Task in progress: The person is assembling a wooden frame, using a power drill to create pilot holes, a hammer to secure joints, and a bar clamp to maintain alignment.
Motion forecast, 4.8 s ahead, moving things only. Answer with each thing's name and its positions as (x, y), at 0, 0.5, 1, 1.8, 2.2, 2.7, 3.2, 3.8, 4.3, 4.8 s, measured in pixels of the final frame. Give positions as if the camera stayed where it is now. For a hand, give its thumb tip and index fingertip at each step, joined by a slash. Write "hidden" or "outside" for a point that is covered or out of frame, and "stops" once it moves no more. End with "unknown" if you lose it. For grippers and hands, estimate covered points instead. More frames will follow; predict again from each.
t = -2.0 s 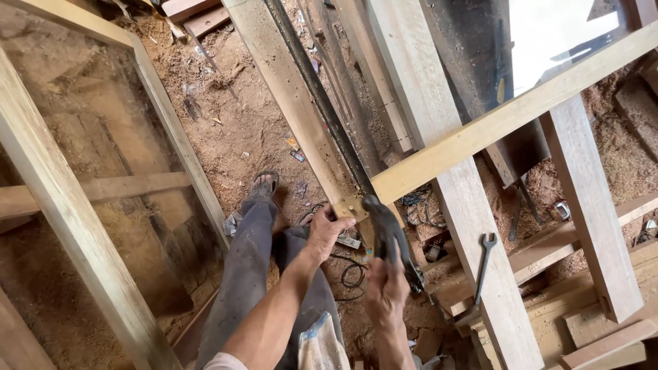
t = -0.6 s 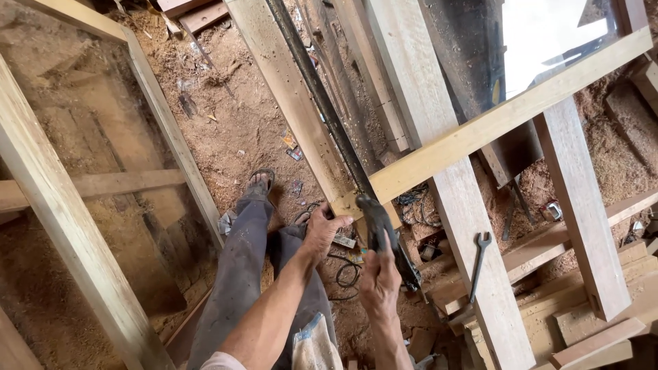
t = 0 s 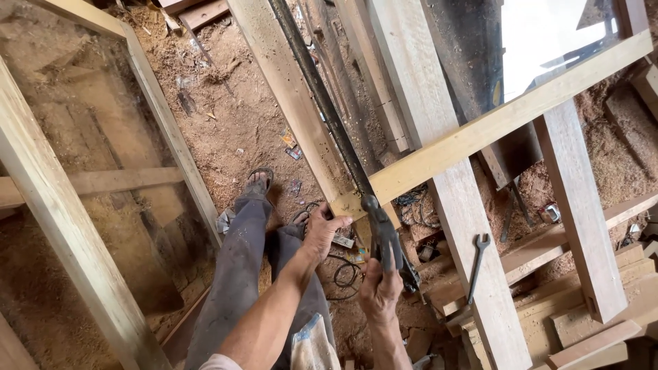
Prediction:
black claw hammer: (385, 236) (374, 223) (372, 223) (377, 234) (378, 234) (375, 232) (370, 227) (302, 234) (204, 179) (192, 161)
left hand: (352, 220)/(342, 204) (353, 219)/(329, 201) (353, 219)/(339, 201) (349, 214)/(338, 211) (345, 216)/(343, 204) (343, 215)/(340, 206) (340, 220)/(338, 209) (256, 201)/(258, 211) (185, 163)/(202, 167) (198, 151)/(201, 152)
right hand: (375, 265)/(385, 247) (371, 258)/(385, 239) (370, 251)/(373, 230) (374, 258)/(386, 239) (374, 258)/(389, 237) (372, 257)/(387, 237) (365, 253)/(375, 232) (298, 254)/(310, 239) (209, 192)/(211, 178) (267, 119)/(268, 123)

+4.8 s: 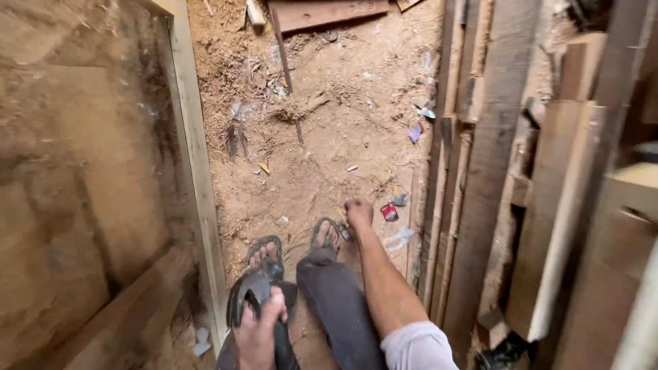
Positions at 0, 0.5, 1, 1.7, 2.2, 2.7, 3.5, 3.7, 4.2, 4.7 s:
black claw hammer: (262, 313) (262, 289) (275, 324) (300, 360) (332, 330) (261, 282) (225, 279) (236, 274) (273, 267) (298, 267)
short wooden peg: (353, 169) (348, 196) (339, 253) (336, 333) (341, 323) hidden hidden hidden hidden hidden
thin wooden dowel stick: hidden hidden hidden hidden hidden hidden hidden hidden (308, 203) (335, 215)
left hand: (276, 297)/(277, 291) (283, 287)/(282, 287) (287, 316)/(265, 316) (317, 349)/(309, 361) (347, 322)/(351, 326) (267, 274)/(279, 277) (229, 262)/(241, 271) (231, 260)/(247, 264) (275, 248)/(282, 251) (300, 242)/(305, 248)
right hand: (348, 203)/(344, 205) (351, 170)/(350, 169) (333, 261)/(340, 251) (335, 348)/(342, 335) (353, 345)/(354, 328) (274, 218)/(276, 221) (243, 156)/(249, 164) (261, 174)/(269, 178) (306, 218)/(299, 198) (334, 226)/(328, 214)

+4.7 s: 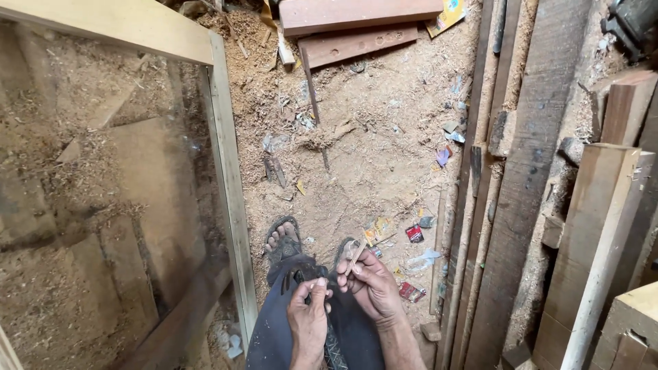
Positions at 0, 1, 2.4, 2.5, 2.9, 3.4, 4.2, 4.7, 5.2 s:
black claw hammer: (319, 303) (315, 287) (318, 304) (322, 309) (322, 314) (322, 307) (330, 286) (318, 282) (328, 264)
thin wooden dowel stick: (355, 257) (365, 201) (342, 258) (336, 269) (331, 278) (327, 279) (333, 268) hidden hidden
left hand: (322, 279)/(327, 284) (327, 272)/(331, 271) (325, 272)/(321, 260) (328, 273)/(325, 262) (322, 274)/(328, 274) (320, 271)/(327, 275) (330, 270)/(341, 267) (316, 269)/(323, 271) (346, 277)/(349, 287)
right hand: (354, 268)/(348, 256) (364, 219)/(368, 212) (351, 260)/(346, 257) (347, 271)/(341, 267) (350, 274)/(342, 270) (327, 288)/(327, 274) (337, 271)/(335, 261) (339, 267)/(332, 268) (335, 242)/(308, 261)

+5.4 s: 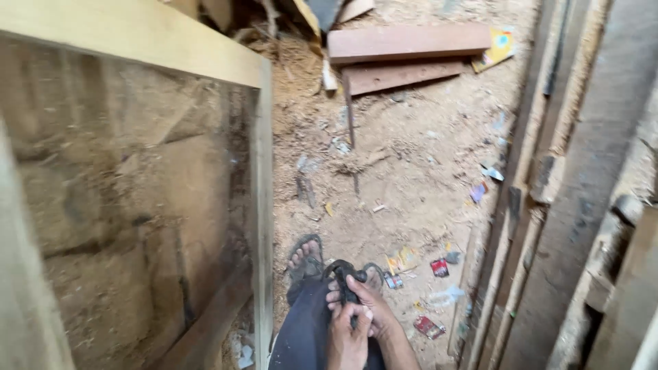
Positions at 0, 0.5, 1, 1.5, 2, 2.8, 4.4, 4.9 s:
black claw hammer: (347, 294) (355, 260) (313, 219) (313, 219) (313, 219) (313, 219) hidden hidden
short wooden peg: hidden hidden (321, 287) (304, 282) (308, 286) (316, 293) hidden hidden
left hand: (369, 312)/(366, 317) (358, 305)/(359, 304) (324, 292)/(318, 278) (307, 283)/(306, 271) (304, 285)/(306, 287) (306, 290)/(321, 283) outside outside
right hand: (348, 278)/(333, 286) (356, 240)/(353, 244) (326, 149)/(328, 154) (286, 96)/(285, 101) (314, 236)/(323, 227) (348, 245)/(342, 243) unknown

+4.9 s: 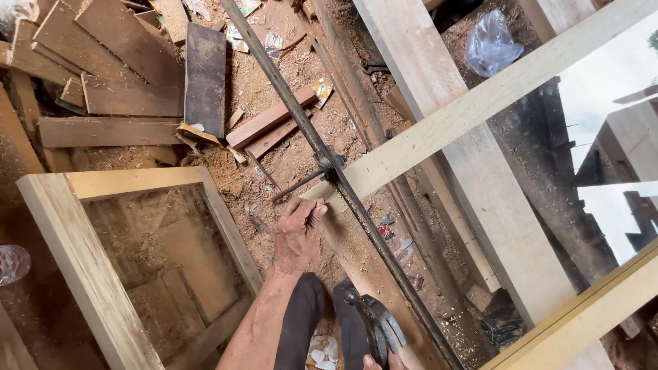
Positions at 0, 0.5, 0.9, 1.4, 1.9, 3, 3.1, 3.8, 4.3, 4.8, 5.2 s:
black claw hammer: hidden (379, 321) (340, 250) (315, 230) (265, 260) (287, 240) (291, 242) (200, 280) (178, 277) (262, 266) (239, 264)
left hand: (325, 209)/(323, 206) (330, 211)/(324, 199) (330, 208)/(325, 198) (321, 206)/(323, 198) (331, 218)/(310, 207) (325, 223)/(324, 210) (327, 221)/(326, 210) (331, 221)/(315, 209) stops

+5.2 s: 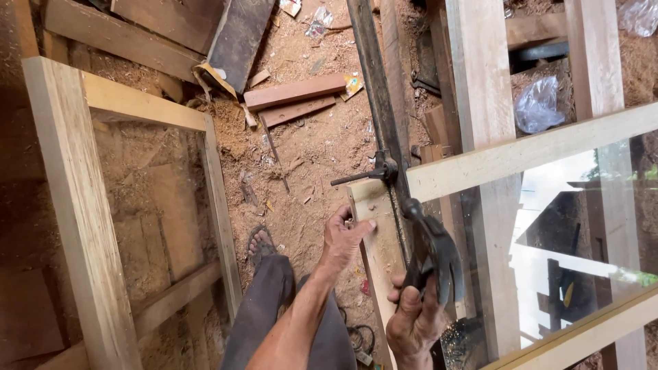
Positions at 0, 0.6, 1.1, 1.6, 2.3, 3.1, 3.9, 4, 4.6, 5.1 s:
black claw hammer: (426, 259) (391, 240) (400, 240) (346, 250) (301, 259) (269, 172) (264, 146) stops
torn yellow paper strip: (216, 78) (216, 78) (216, 78) (216, 78) (216, 78) (216, 78) (216, 78) (215, 84) (221, 111) (221, 111)
left hand: (375, 224)/(348, 205) (375, 224)/(368, 214) (374, 226)/(368, 207) (345, 243)/(344, 236) (192, 242)/(195, 238) (228, 167)/(231, 174) (225, 102)/(219, 97) (235, 111)/(229, 103) (240, 144)/(227, 134) (241, 154)/(233, 149)
right hand: (411, 294)/(429, 271) (392, 276)/(406, 244) (394, 276)/(409, 248) unknown

